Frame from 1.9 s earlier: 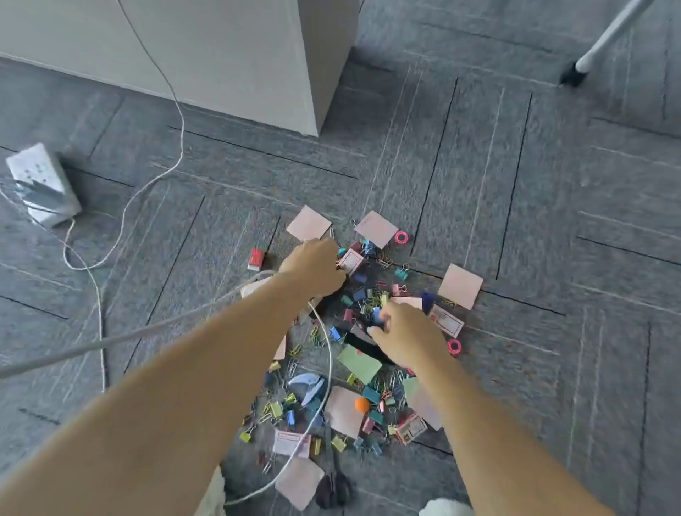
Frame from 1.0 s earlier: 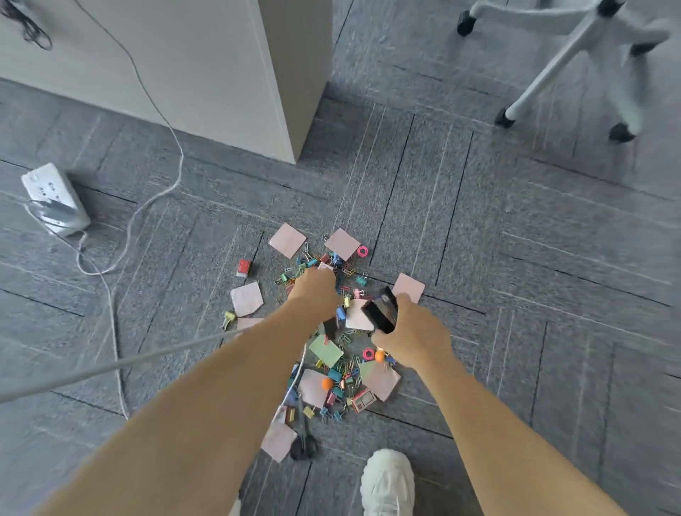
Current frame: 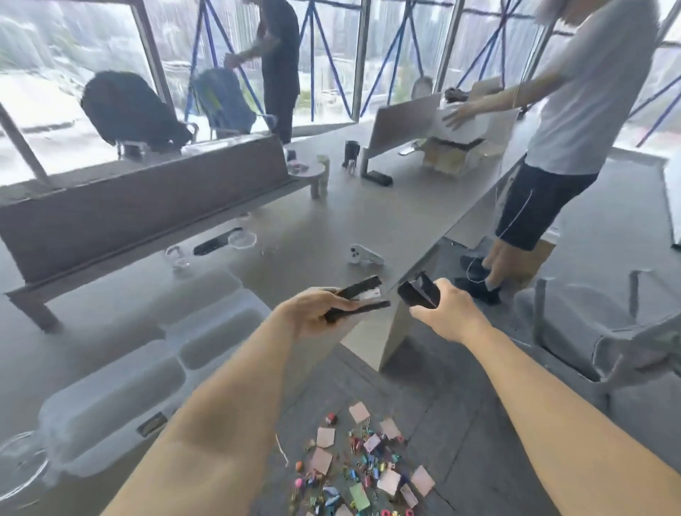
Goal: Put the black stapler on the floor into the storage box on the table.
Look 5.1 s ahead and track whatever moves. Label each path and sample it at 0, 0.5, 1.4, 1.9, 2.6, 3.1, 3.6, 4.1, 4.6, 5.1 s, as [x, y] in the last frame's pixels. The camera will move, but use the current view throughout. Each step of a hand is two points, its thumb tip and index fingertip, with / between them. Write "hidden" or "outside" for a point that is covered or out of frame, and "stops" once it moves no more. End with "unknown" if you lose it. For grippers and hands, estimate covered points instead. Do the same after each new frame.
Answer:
black stapler: [356, 299] [198, 237] [99, 366] [107, 389] [110, 391] [105, 394] [99, 398] stops
black stapler: [419, 291] [282, 242] [175, 309] [155, 347] [144, 368] [105, 368] [90, 406] [98, 423] [97, 420] [109, 415]
left hand: [356, 312]/[356, 307] [202, 253]/[186, 237] [81, 387]/[80, 369] [87, 401]/[89, 391] [90, 409]/[89, 383] [89, 393]/[92, 384] [72, 420]/[75, 401] [77, 434]/[43, 397] [77, 433]/[45, 398] [82, 395]/[58, 374]
right hand: [412, 307]/[432, 292] [254, 256]/[284, 235] [162, 311]/[163, 271] [139, 349]/[150, 326] [126, 368]/[144, 345] [102, 343]/[129, 349] [102, 399]/[100, 387] [124, 402]/[121, 400] [97, 408]/[129, 380] [107, 372]/[142, 359]

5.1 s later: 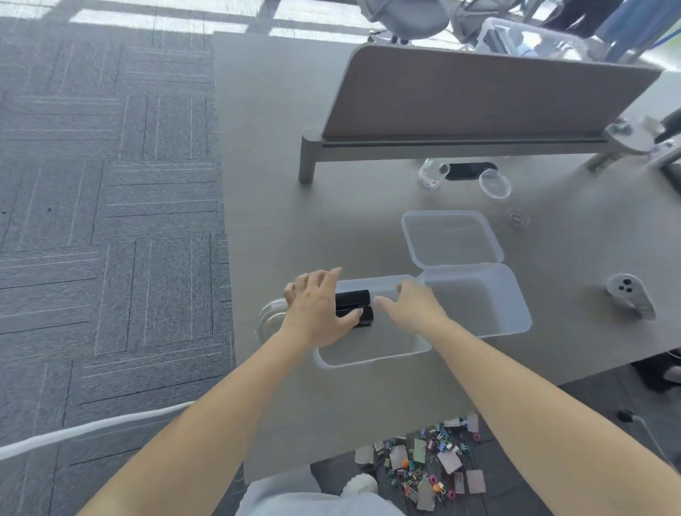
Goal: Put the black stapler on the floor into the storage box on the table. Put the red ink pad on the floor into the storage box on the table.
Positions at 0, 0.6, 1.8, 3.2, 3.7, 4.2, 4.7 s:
red and white box: hidden hidden [397, 467] [409, 455] [420, 460] [436, 463] [441, 449]
red and white box: hidden outside hidden [412, 491] [459, 491] hidden hidden
red and white box: hidden [459, 483] [459, 483] [459, 483] [459, 483] [458, 477] [466, 464]
left hand: [360, 308]/[338, 266] [523, 474]/[518, 461] [403, 458]/[405, 450] [412, 462]/[410, 456] [434, 470]/[436, 466] [438, 481]/[434, 468] [444, 468]/[443, 447]
right hand: [380, 295]/[401, 293] [545, 468]/[549, 475] [407, 490]/[408, 501] [410, 493]/[411, 481] [448, 481]/[454, 477] [454, 482]/[464, 479] [466, 461]/[465, 461]

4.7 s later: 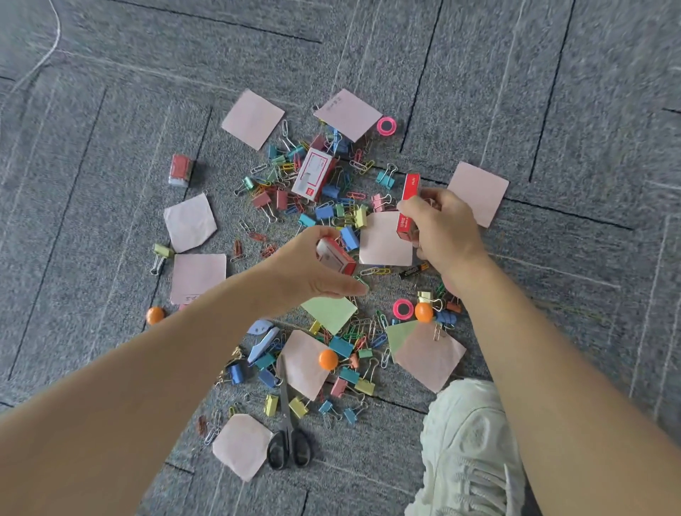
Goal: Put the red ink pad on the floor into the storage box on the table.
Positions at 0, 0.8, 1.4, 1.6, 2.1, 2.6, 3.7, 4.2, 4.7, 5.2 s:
red and white box: [335, 255] [294, 258] [263, 260] [230, 253] [212, 244] [194, 235] hidden hidden hidden hidden
red and white box: hidden [413, 222] [363, 265] [327, 272] [299, 273] [272, 275] hidden hidden hidden hidden
red and white box: [409, 205] [396, 214] [357, 245] [320, 258] [301, 280] [282, 268] hidden hidden hidden hidden
red and white box: [314, 173] [318, 166] [246, 221] [206, 218] [191, 209] [177, 201] hidden hidden hidden hidden
small red box: [181, 170] [181, 170] [181, 170] [181, 170] [195, 168] hidden hidden hidden hidden hidden
left hand: [366, 295]/[345, 239] [342, 180]/[292, 165] [270, 240]/[257, 230] [241, 240]/[229, 237] [197, 186]/[178, 167] [200, 216]/[184, 183] unknown
right hand: [401, 200]/[403, 201] [397, 178]/[378, 187] [333, 208]/[341, 208] [290, 224]/[299, 225] [267, 247]/[274, 251] [243, 241]/[257, 239] unknown

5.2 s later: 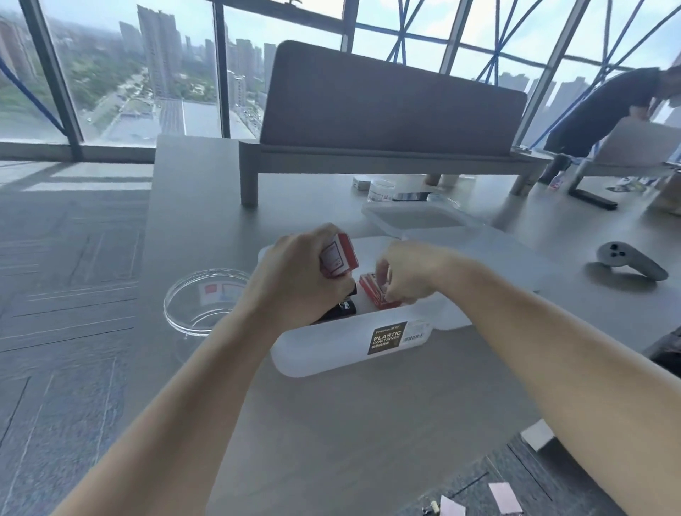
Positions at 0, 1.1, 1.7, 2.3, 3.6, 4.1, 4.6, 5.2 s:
red and white box: hidden hidden hidden [317, 265] [313, 290] [316, 291] [312, 279] [325, 278]
red and white box: [338, 255] [346, 260] [374, 267] [373, 272] hidden hidden [389, 286] [389, 286]
small red box: hidden hidden hidden hidden [335, 280] [344, 274] [404, 259] hidden
left hand: [344, 274]/[342, 257] [345, 280]/[342, 262] [375, 275]/[361, 237] [330, 269]/[338, 250] [354, 276]/[333, 241] [376, 289]/[335, 242] [322, 289]/[317, 246] [342, 289]/[334, 260]
right hand: [394, 292]/[385, 289] [391, 280]/[374, 290] [369, 251]/[383, 262] [383, 274]/[384, 273] [336, 286]/[347, 282] [335, 276]/[343, 269] [389, 271]/[407, 255] [386, 298]/[411, 286]

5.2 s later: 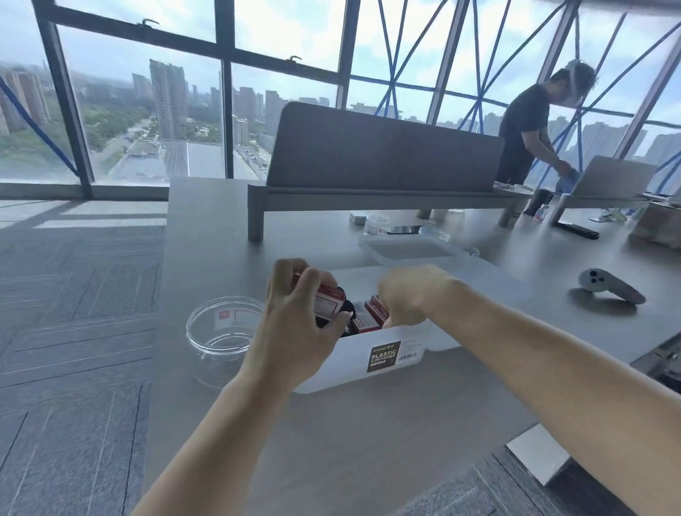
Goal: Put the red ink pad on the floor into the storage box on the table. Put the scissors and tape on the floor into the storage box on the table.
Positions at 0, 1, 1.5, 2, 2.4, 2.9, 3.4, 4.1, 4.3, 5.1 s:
red and white box: [327, 302] [328, 296] [368, 299] [365, 303] [362, 310] [362, 306] hidden hidden hidden hidden
left hand: [342, 312]/[334, 286] [316, 308]/[321, 252] [347, 311]/[327, 280] [350, 314]/[331, 288] [349, 312]/[332, 289] [350, 312]/[333, 289] [488, 366]/[472, 353] outside outside outside
right hand: [382, 322]/[403, 309] [325, 284]/[329, 281] [377, 291]/[384, 297] [354, 326]/[352, 305] [359, 327]/[353, 305] [360, 325]/[363, 299] [570, 387]/[571, 386] outside outside outside

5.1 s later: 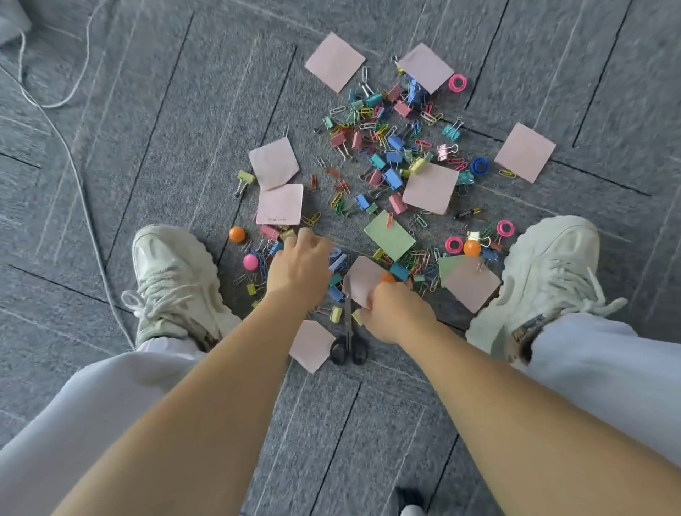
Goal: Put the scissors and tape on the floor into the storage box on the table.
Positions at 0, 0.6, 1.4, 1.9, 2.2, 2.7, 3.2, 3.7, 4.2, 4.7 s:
light blue staple remover: [336, 262] [324, 269] hidden hidden hidden hidden hidden hidden hidden hidden
left hand: [332, 267]/[326, 243] [314, 274]/[310, 261] unknown
right hand: [360, 308]/[377, 310] [338, 309]/[351, 321] unknown

